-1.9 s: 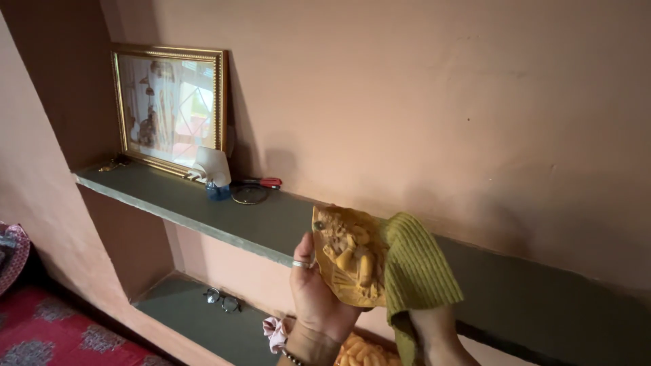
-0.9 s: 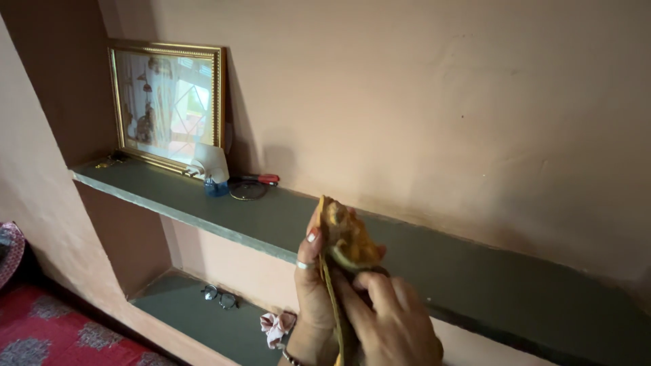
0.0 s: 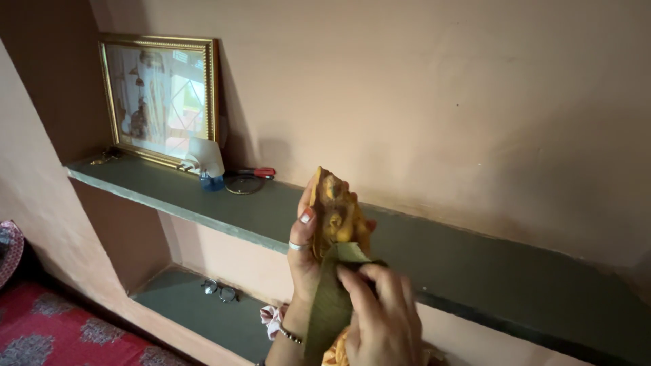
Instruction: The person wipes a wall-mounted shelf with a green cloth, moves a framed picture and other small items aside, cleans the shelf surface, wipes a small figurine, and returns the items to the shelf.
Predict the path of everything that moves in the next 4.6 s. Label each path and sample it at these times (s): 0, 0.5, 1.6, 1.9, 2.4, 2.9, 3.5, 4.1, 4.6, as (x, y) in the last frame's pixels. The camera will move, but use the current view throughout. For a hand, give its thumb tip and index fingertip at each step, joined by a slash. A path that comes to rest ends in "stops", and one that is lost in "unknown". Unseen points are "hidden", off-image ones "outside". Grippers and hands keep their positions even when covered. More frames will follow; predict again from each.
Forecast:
yellow leaf-shaped figurine: (339, 218) (322, 209) (284, 191) (291, 187) (302, 192) (281, 207) (280, 218) (273, 206) (256, 227)
green cloth: (332, 295) (327, 294) (289, 254) (287, 256) (299, 266) (311, 289) (287, 296) (287, 271) (336, 203)
left hand: (308, 213)/(322, 175) (295, 204)/(303, 168) (262, 186)/(278, 165) (272, 182)/(290, 164) (283, 186)/(302, 169) (253, 195)/(278, 175) (242, 213)/(274, 187) (247, 215)/(260, 186) (223, 214)/(238, 191)
right hand: (358, 315)/(343, 269) (340, 273)/(325, 256) (305, 245)/(284, 222) (306, 242)/(287, 214) (311, 241)/(300, 221) (320, 241)/(310, 228) (292, 276)/(280, 266) (273, 232)/(278, 213) (366, 195)/(353, 191)

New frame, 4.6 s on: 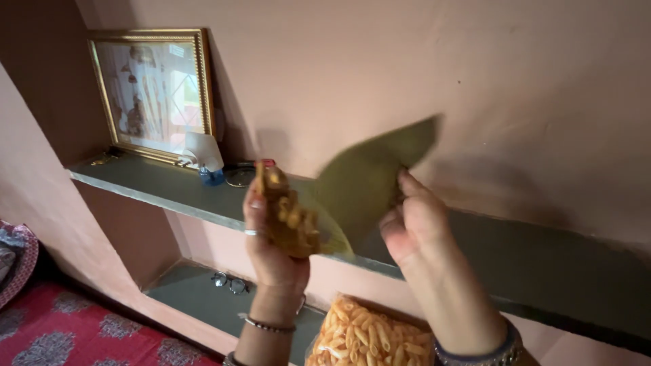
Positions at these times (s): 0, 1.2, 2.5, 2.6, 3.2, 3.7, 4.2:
yellow leaf-shaped figurine: (286, 213) (314, 190) (384, 217) (385, 219) (348, 200) (338, 188) (339, 191)
green cloth: (366, 185) (346, 243) (629, 299) (621, 299) (565, 280) (421, 248) (412, 226)
left hand: (252, 200)/(264, 176) (319, 195)/(299, 175) (354, 185)/(378, 180) (354, 190)/(374, 186) (317, 168)/(336, 164) (301, 164)/(319, 155) (303, 164)/(320, 156)
right hand: (398, 174)/(384, 171) (340, 228)/(338, 205) (588, 290)/(596, 257) (586, 291)/(604, 258) (501, 244)/(558, 228) (367, 222)/(403, 196) (338, 246)/(342, 250)

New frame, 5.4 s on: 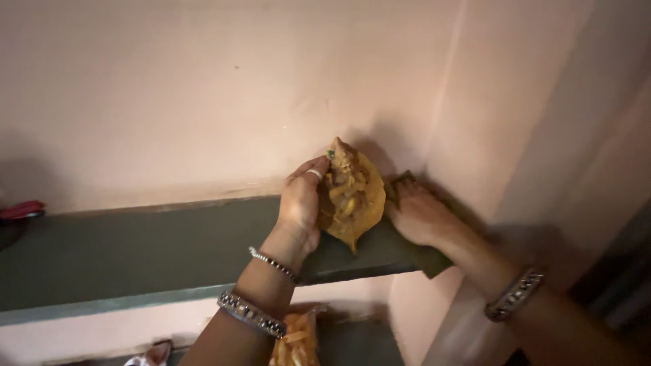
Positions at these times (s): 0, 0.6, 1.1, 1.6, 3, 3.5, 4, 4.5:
yellow leaf-shaped figurine: (351, 195) (378, 179) (389, 188) (386, 194) (399, 180) (404, 191) stops
green cloth: (432, 232) (450, 250) (442, 247) (434, 244) (428, 235) (434, 214) (449, 296) (431, 247)
left hand: (321, 160)/(335, 157) (350, 143)/(367, 141) (364, 156)/(374, 154) (366, 163)/(371, 165) (396, 232)/(360, 177) (405, 229)/(369, 198) (401, 231)/(367, 199) (399, 230)/(365, 198)
right hand: (390, 203)/(394, 188) (403, 240)/(411, 231) unknown

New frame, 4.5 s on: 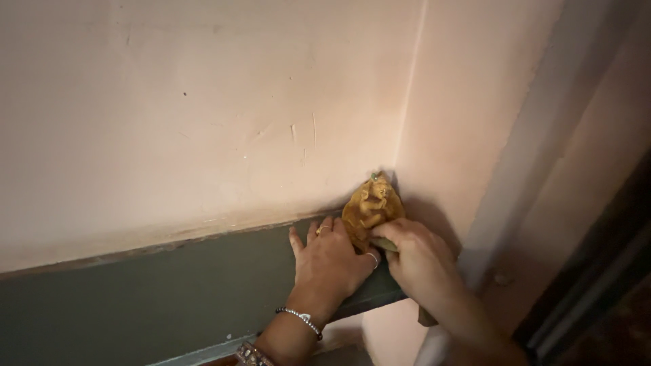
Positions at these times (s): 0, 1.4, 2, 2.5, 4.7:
green cloth: (407, 269) (426, 311) (425, 298) (417, 312) outside
left hand: (374, 257)/(337, 226) (374, 262)/(345, 216) (375, 261)/(345, 217) (373, 263)/(339, 220) outside
right hand: (392, 246)/(379, 232) (398, 250)/(385, 240) (405, 243)/(392, 234) (394, 254)/(384, 248) outside

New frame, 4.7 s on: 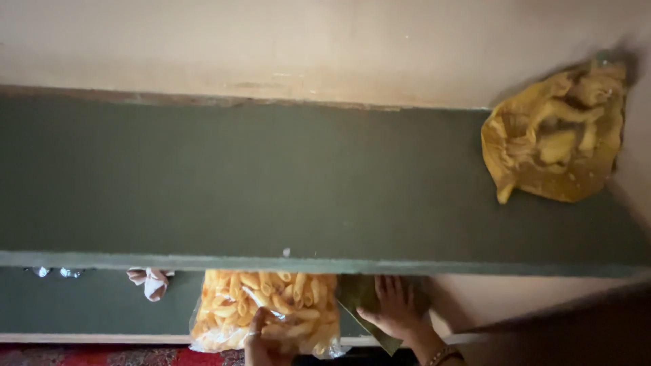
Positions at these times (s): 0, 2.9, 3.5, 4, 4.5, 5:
green cloth: (378, 307) (283, 260) (225, 271) (176, 260) (168, 256) (155, 247)
clear bag of orange snacks: (267, 310) outside outside outside outside hidden
pale pink scrunchie: (151, 282) (151, 282) (149, 224) (133, 266) (148, 241) hidden
black-framed eyeglasses: (56, 272) (56, 272) (56, 272) (56, 272) (56, 272) (38, 211)
left hand: (262, 313)/(282, 308) outside/(140, 361) (161, 259)/(146, 235) (93, 279)/(84, 256) (102, 231)/(87, 194) (94, 240)/(67, 216)
right hand: (358, 306)/(378, 272) (262, 245)/(294, 224) (189, 278)/(199, 238) (139, 276)/(127, 232) (118, 270)/(124, 228) (115, 272)/(121, 220)

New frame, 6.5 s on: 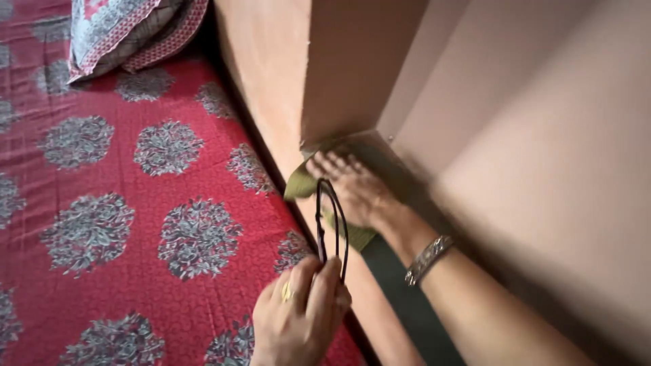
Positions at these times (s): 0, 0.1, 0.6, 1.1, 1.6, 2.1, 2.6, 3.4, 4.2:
green cloth: (336, 201) (337, 214) (438, 273) (442, 273) (467, 333) (482, 322) outside outside outside
pale pink scrunchie: hidden hidden (358, 221) (369, 216) (379, 232) (463, 302) outside outside outside
black-framed eyeglasses: (332, 230) (343, 214) (400, 153) (402, 152) (405, 157) (402, 174) stops
left hand: (334, 281)/(332, 259) (349, 267)/(344, 240) (416, 195)/(419, 182) (424, 191)/(430, 179) (419, 226)/(433, 186) (453, 259)/(448, 248) (477, 326)/(493, 312) outside outside
right hand: (326, 195)/(317, 161) (326, 217)/(315, 178) (407, 244)/(412, 212) (414, 238)/(415, 210) (453, 342)/(470, 295) (442, 302)/(454, 254) outside/(501, 347) outside outside

